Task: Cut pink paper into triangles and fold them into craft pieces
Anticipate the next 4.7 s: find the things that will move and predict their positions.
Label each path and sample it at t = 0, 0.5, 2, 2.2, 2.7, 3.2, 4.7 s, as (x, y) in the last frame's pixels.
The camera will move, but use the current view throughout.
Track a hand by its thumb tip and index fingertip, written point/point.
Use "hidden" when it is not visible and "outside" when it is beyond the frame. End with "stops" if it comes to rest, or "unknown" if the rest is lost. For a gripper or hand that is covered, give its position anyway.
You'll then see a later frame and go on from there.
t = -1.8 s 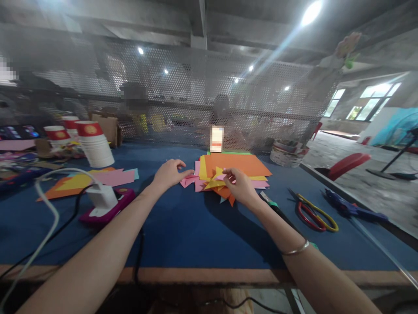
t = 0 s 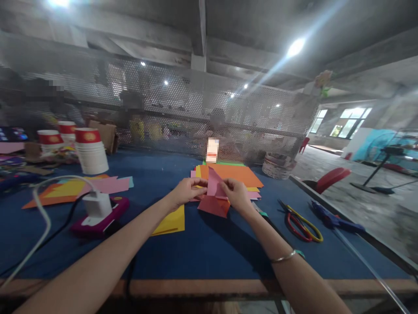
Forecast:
yellow paper triangle: (172, 223) (169, 224) (219, 184) (216, 182) stops
pink paper triangle: (214, 184) (222, 191) (232, 188) (223, 180) (206, 191) (205, 192) (199, 229)
left hand: (211, 189)/(211, 186) (178, 217)/(181, 202) (214, 170)/(211, 168) (216, 174)/(215, 173) (204, 175)/(208, 178) (204, 179)/(208, 180) (210, 215)/(213, 205)
right hand: (216, 184)/(219, 182) (223, 187)/(226, 181) (234, 183)/(238, 177) (228, 179)/(230, 174) (212, 188)/(210, 185) (210, 190)/(208, 186) (202, 281)/(196, 227)

